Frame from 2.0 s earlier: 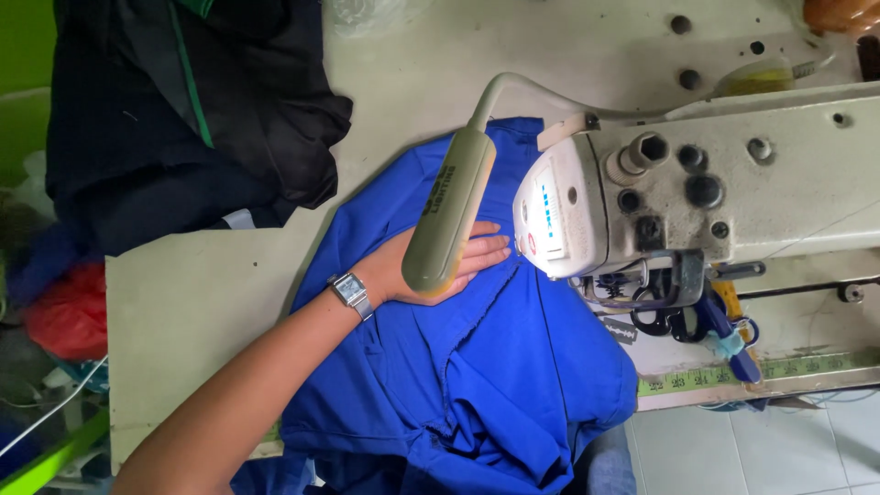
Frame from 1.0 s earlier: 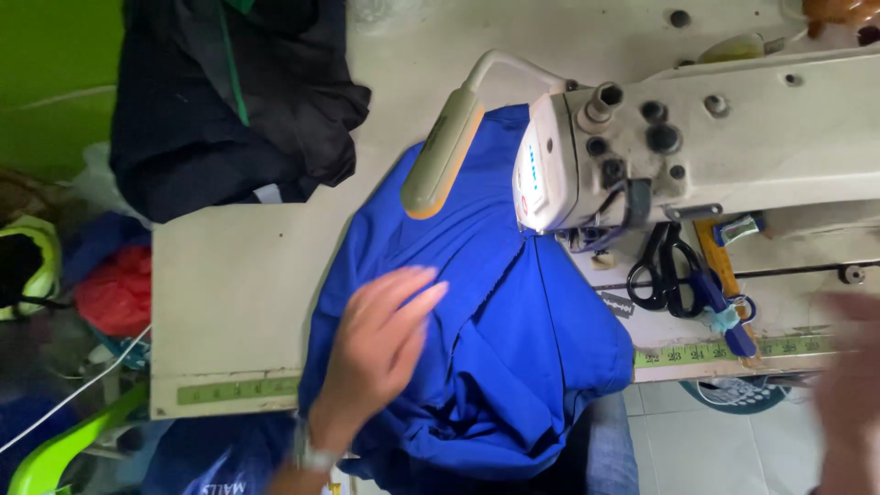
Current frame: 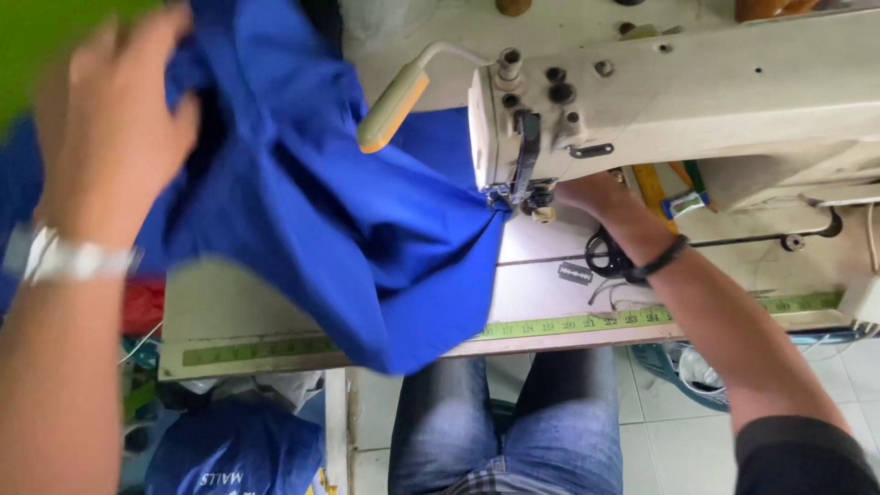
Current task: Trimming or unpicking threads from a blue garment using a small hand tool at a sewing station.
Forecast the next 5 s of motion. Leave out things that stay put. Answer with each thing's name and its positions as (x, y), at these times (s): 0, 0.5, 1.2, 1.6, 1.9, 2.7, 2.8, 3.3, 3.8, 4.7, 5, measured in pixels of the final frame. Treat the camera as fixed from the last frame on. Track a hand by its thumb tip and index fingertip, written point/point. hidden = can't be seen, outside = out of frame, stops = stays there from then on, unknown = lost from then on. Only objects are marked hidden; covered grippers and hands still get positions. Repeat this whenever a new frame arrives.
blue garment: (303, 193) (322, 139) (321, 174) (322, 166) (320, 165) (328, 171) (328, 171) (338, 172) (341, 171) (313, 182) (308, 181)
razor blade: (575, 274) (575, 274) (575, 274) (575, 274) (575, 274) (575, 274) (575, 274) (575, 274) (575, 274) (597, 268) (518, 278)
left hand: (187, 110)/(172, 39) (444, 263)/(443, 263) (471, 255)/(482, 236) (417, 244)/(411, 204) (468, 215)/(478, 185) (495, 213)/(492, 215) (493, 208)/(487, 212) (537, 288)/(541, 273) (518, 308)/(502, 286) (437, 276)/(445, 257) (444, 276)/(444, 253)
right hand: (593, 196)/(589, 203) (573, 235)/(562, 234) (559, 289)/(552, 266) (501, 323)/(485, 292) (448, 349)/(440, 306) (574, 269)/(583, 256) (556, 274)/(575, 258) (581, 281)/(584, 266) (540, 305)/(545, 283) (595, 277)/(610, 265) (517, 277)/(523, 266)

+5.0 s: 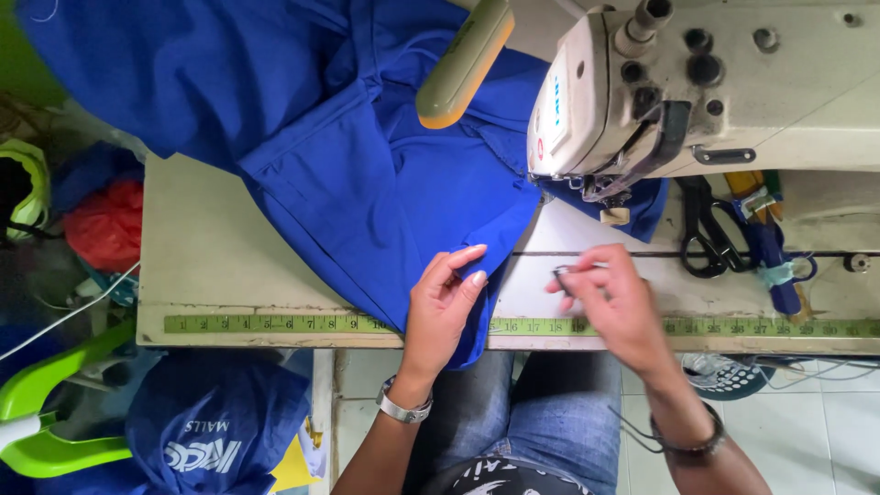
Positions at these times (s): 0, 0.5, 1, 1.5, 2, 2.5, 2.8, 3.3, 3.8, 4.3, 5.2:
razor blade: (564, 279) (501, 255) (506, 263) (512, 262) (519, 243) (489, 247) (492, 254) (456, 268) stops
left hand: (481, 272)/(483, 244) (482, 277)/(481, 242) (492, 285)/(492, 245) (499, 286)/(494, 247) (490, 286)/(487, 243) (467, 274)/(462, 278) (453, 262)/(443, 276) (435, 271)/(436, 283) (432, 273)/(433, 286) (431, 275)/(432, 288) (409, 276)/(415, 292)
right hand: (562, 277)/(569, 265) (503, 268)/(499, 271) (507, 274)/(507, 280) (512, 274)/(516, 284) (521, 255)/(512, 263) (487, 249)/(485, 255) (488, 259)/(489, 264) (458, 271)/(465, 274) stops

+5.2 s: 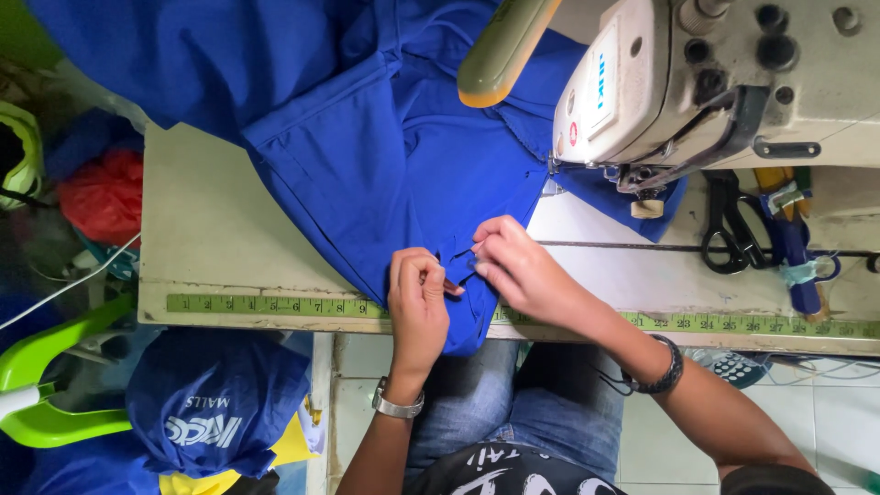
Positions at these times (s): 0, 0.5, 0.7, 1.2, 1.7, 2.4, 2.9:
blue garment: (334, 113) (338, 125) (342, 130) (360, 128) (351, 113) (337, 122) (336, 124)
razor blade: (477, 252) (636, 267) (655, 272) (655, 272) (655, 272) (662, 265) (673, 279)
left hand: (431, 265)/(435, 282) (472, 301)/(474, 317) (507, 318)/(506, 330) (543, 330)/(571, 321) (526, 288)/(496, 241) (492, 294)/(475, 276) (503, 297)/(519, 285)
right hand: (477, 265)/(488, 267) (617, 286)/(635, 257) (530, 357)/(536, 320) (599, 343)/(601, 334) (549, 341)/(549, 337) (651, 268)/(672, 244) (657, 286)/(682, 268)

